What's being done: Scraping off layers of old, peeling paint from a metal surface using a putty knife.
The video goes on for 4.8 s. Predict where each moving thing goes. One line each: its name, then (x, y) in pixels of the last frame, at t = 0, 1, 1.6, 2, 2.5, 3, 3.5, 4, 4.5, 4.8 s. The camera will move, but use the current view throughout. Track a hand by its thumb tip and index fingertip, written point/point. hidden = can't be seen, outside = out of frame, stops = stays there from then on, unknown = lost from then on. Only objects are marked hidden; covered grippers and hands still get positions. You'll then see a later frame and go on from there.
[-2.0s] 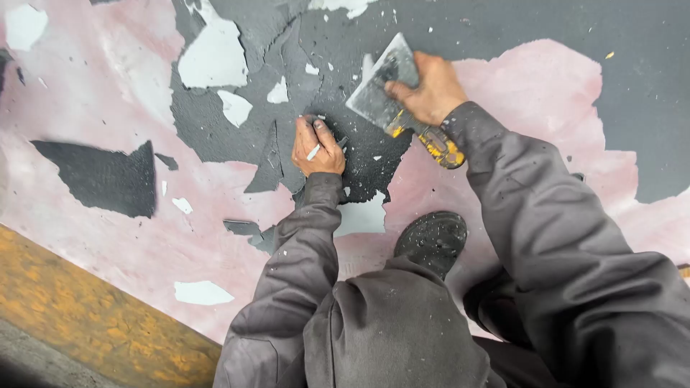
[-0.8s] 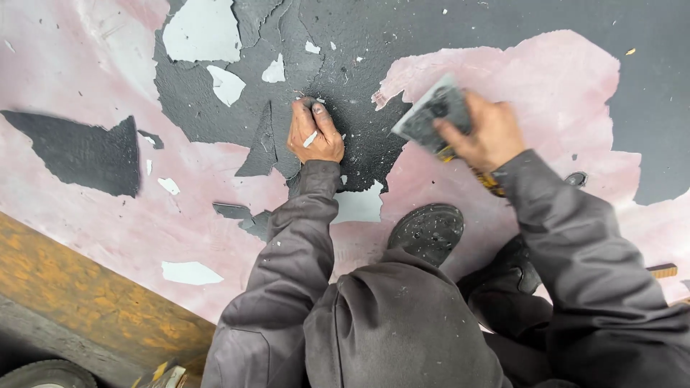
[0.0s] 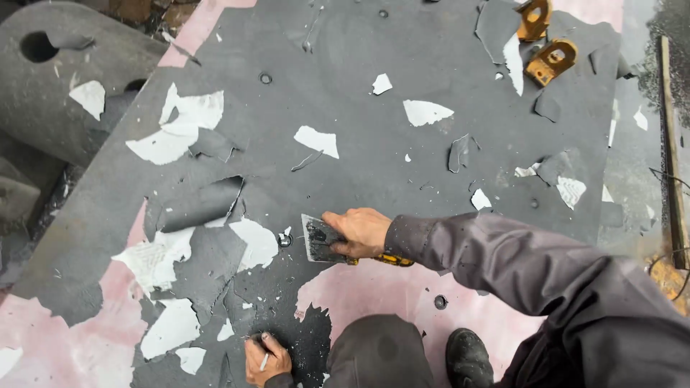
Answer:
putty knife with yellow handle: (343, 245) (216, 281) outside (346, 357) (376, 369) outside (367, 373) (373, 383) (360, 384) (360, 382)
left hand: (263, 337)/(258, 341) (206, 368)/(207, 366) outside (358, 376)/(357, 355) (364, 381)/(365, 366) outside/(359, 387) (352, 382)/(359, 372) (343, 386)/(355, 385) (329, 385)/(334, 384) (329, 386)/(333, 383)
right hand: (330, 254)/(330, 232) (237, 275)/(206, 275) outside (346, 364)/(324, 358) (383, 383)/(389, 374) outside (377, 387)/(384, 386) outside outside outside

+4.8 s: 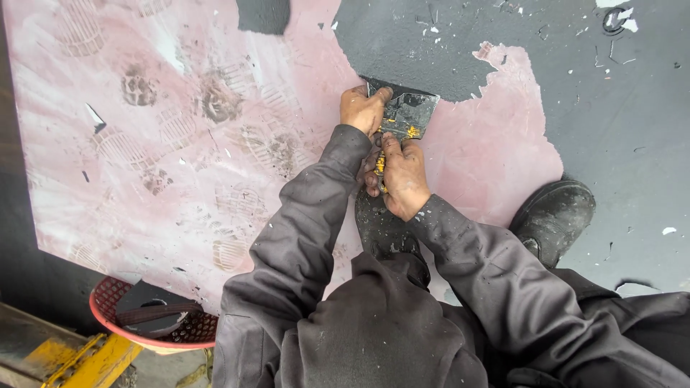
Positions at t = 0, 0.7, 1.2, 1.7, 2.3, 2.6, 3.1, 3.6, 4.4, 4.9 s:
putty knife with yellow handle: (397, 129) (386, 135) (376, 121) (355, 113) (360, 130) (354, 121) (384, 69) (355, 107) (358, 58) (457, 157)
left hand: (386, 84)/(381, 89) (285, 122)/(285, 112) (363, 115)/(368, 128) (349, 96)/(351, 108) (352, 123)/(360, 129) (344, 104)/(347, 108) (369, 45)/(376, 53) (335, 90)/(340, 108) (338, 34)/(343, 47) (442, 130)/(450, 132)
right hand: (388, 130)/(381, 143) (378, 143)/(370, 150) (363, 130)/(359, 140) (345, 117)/(338, 123) (366, 140)/(361, 154) (363, 128)/(360, 148) (390, 70)/(385, 96) (365, 112)/(365, 132) (368, 66)/(371, 91) (463, 158)/(458, 155)

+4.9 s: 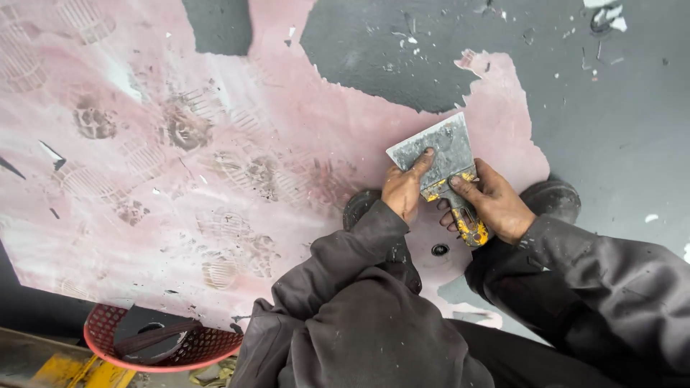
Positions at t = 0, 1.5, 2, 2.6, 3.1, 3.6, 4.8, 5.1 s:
putty knife with yellow handle: (445, 178) (495, 141) (483, 115) (375, 120) (429, 160) (425, 143) (434, 135) (449, 121)
left hand: (428, 151)/(436, 150) (469, 126)/(476, 126) (452, 102)/(466, 102) (393, 149)/(390, 156) (416, 138)/(420, 135) (408, 116)/(410, 115) (418, 118)/(423, 123) (427, 111)/(430, 111)
right hand: (451, 181)/(447, 175) (501, 119)/(507, 128) (483, 85)/(486, 92) (371, 96)/(380, 86) (436, 144)/(438, 145) (436, 121)/(436, 116) (439, 119)/(439, 121) (451, 100)/(448, 101)

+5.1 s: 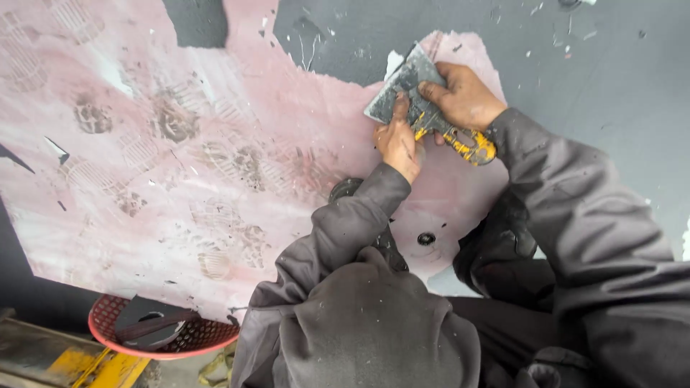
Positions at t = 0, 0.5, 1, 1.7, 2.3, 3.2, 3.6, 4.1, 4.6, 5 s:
putty knife with yellow handle: (426, 108) (425, 105) (375, 65) (384, 128) (386, 100) (354, 19) (374, 142) (469, 75) (431, 104) (420, 76)
curled dark gray paint strip: hidden hidden hidden hidden hidden hidden (386, 37) (394, 28) (323, 17) (276, 20)
left hand: (405, 98)/(410, 99) (404, 88)/(405, 90) (353, 48)/(363, 52) (371, 104)/(373, 105) (369, 72)/(367, 70) (324, 0)/(328, 13) (323, 115)/(340, 118) (392, 32)/(393, 68) (307, 20)/(343, 17) (346, 99)/(359, 101)
right hand: (424, 85)/(423, 87) (427, 80)/(423, 79) (374, 37)/(381, 35) (392, 105)/(395, 106) (394, 78)/(393, 79) outside (382, 112)/(383, 110) (493, 51)/(494, 48) (443, 78)/(444, 80) (437, 31)/(441, 33)

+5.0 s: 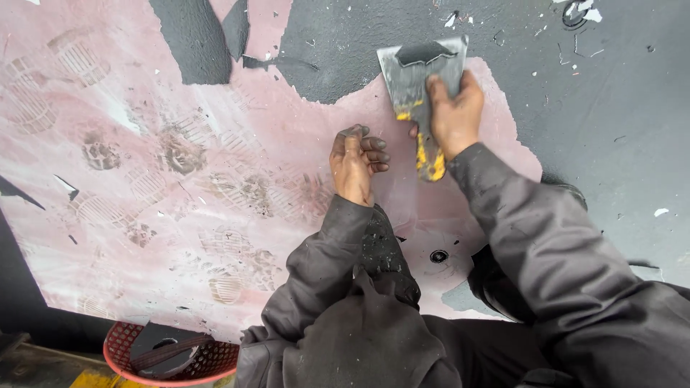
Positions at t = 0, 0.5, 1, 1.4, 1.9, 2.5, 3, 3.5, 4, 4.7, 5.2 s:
putty knife with yellow handle: (425, 102) (404, 114) (362, 143) (320, 50) (426, 116) (302, 102) (433, 109) (323, 47) (479, 103) (343, 72) (437, 79)
left hand: (352, 128)/(365, 127) (352, 129)/(376, 125) (340, 129)/(347, 129) (298, 39)/(311, 51) (409, 104)/(418, 106) (279, 107)/(298, 92) (410, 99)/(422, 98) (294, 41)/(324, 39) (287, 33)/(303, 50) (348, 111)/(386, 118) (401, 67)/(420, 68)
right hand: (439, 58)/(443, 59) (399, 91)/(403, 82) (363, 124)/(367, 121) (330, 31)/(337, 34) (435, 102)/(448, 96) (297, 85)/(303, 67) (440, 86)/(450, 78) (297, 8)/(328, 13) (466, 102)/(469, 75) (327, 69)/(330, 54) (428, 70)/(430, 56)

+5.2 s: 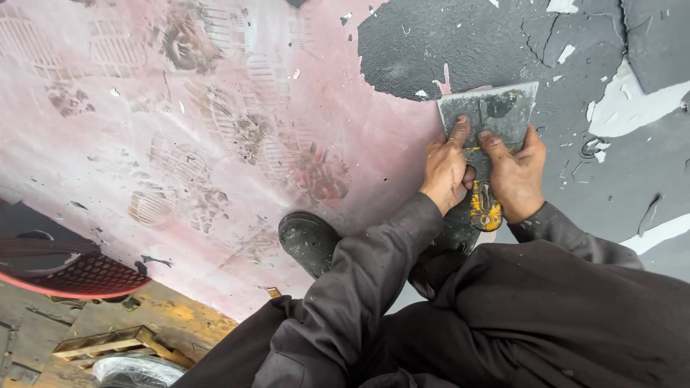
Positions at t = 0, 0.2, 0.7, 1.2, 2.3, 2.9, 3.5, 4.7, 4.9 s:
putty knife with yellow handle: (485, 145) (428, 87) (455, 118) (465, 118) (492, 143) (490, 147) (435, 109) (468, 158) (466, 154)
left hand: (464, 116)/(473, 125) (403, 69)/(416, 80) (430, 86)/(441, 97) (443, 83)/(454, 95) (465, 128)/(471, 152) (460, 125)/(475, 140) (411, 85)/(431, 93) (448, 127)/(459, 140) (443, 119)/(455, 126)
right hand: (486, 135)/(492, 123) (428, 78)/(434, 67) (459, 100)/(466, 91) (469, 106)/(478, 95) (494, 128)/(490, 129) (489, 143)/(493, 133) (443, 100)/(450, 86) (469, 146)/(476, 130) (467, 141)/(474, 128)

